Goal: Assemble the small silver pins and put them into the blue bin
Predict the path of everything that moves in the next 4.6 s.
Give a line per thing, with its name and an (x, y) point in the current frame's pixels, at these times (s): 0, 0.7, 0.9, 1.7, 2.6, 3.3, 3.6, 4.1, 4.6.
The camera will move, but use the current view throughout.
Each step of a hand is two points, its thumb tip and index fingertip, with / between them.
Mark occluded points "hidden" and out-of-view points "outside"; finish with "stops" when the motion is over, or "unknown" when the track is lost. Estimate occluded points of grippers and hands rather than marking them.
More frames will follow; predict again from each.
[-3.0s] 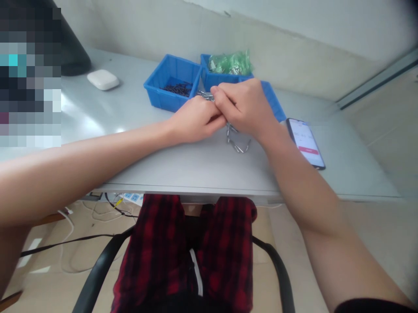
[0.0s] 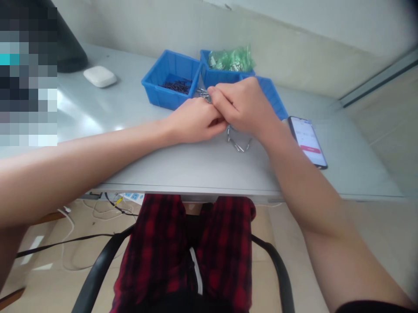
right hand: (207, 91)/(228, 108) (202, 95)/(220, 113) (205, 93)/(223, 113) (201, 94)/(216, 116) (204, 99)/(222, 116) (204, 99)/(224, 113) (203, 99)/(222, 115) (197, 100)/(219, 117) (204, 100)/(219, 117)

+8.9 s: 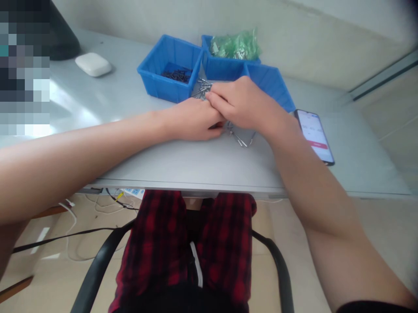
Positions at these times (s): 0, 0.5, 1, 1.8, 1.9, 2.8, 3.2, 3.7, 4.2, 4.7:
left hand: (219, 128)/(218, 129) (219, 128)/(216, 129) (219, 128)/(217, 129) (219, 129)/(218, 130) (219, 129)/(218, 130) (220, 128)/(219, 130) (219, 128)/(216, 129) (222, 121)/(222, 124) (222, 75)/(220, 89) (228, 75)/(216, 82)
right hand: (208, 94)/(224, 108) (209, 95)/(224, 108) (208, 94)/(224, 109) (208, 95)/(225, 109) (207, 94)/(225, 108) (209, 94)/(225, 109) (209, 94)/(222, 106) (209, 90)/(225, 103) (214, 60)/(228, 90) (200, 53)/(219, 87)

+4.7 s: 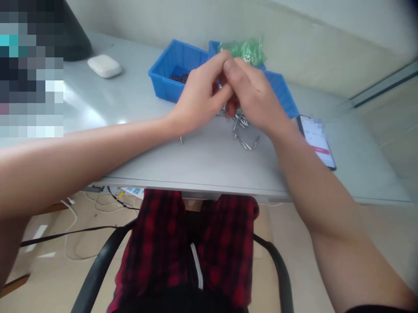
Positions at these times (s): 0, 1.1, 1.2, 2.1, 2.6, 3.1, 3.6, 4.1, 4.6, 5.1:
small silver pin: hidden (257, 51) (236, 43) (258, 79) (264, 89) hidden hidden hidden hidden hidden
left hand: (237, 80)/(225, 87) (225, 35)/(221, 50) (231, 38)/(228, 59) (234, 122)/(235, 125) (225, 126)/(223, 126) (219, 121)/(222, 124) (215, 118)/(228, 125) (217, 118)/(220, 124) (217, 116)/(239, 112) (228, 76)/(240, 85)
right hand: (211, 59)/(227, 92) (237, 54)/(230, 53) (230, 54)/(225, 63) unknown

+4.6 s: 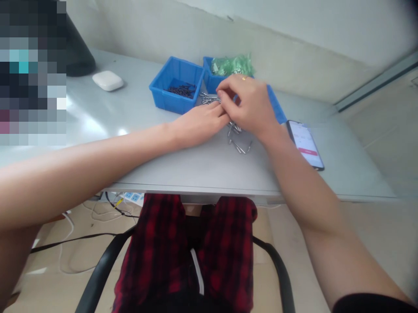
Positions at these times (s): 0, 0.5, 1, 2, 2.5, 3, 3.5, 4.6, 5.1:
small silver pin: hidden hidden (228, 84) (246, 70) (240, 70) (226, 76) (221, 80) hidden hidden
left hand: (213, 123)/(234, 119) (222, 89)/(233, 96) (220, 77)/(238, 72) (229, 81)/(240, 82) (227, 92)/(225, 99) (224, 95)/(217, 99) (228, 99)/(222, 102) (225, 93)/(217, 97) (231, 98)/(220, 100)
right hand: (219, 94)/(216, 102) (235, 90)/(225, 92) (220, 89)/(228, 99) (235, 72)/(230, 72) (235, 76)/(226, 75) (232, 78)/(228, 88) (229, 82)/(220, 93) (230, 80)/(228, 94) (226, 83)/(229, 95)

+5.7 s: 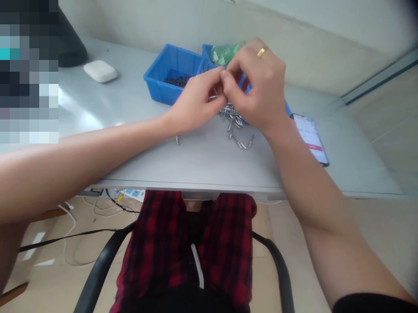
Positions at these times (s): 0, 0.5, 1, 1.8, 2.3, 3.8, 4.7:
left hand: (223, 103)/(220, 97) (218, 105)/(219, 99) (225, 106)/(219, 104) (218, 108)/(220, 104) (219, 110)/(219, 104) (221, 111)/(218, 107) (220, 112)/(218, 110)
right hand: (221, 74)/(234, 87) (215, 81)/(234, 87) (221, 83)/(232, 91) (219, 85)/(233, 89) (218, 90)/(235, 90) (213, 90)/(235, 91) (217, 93)/(231, 97)

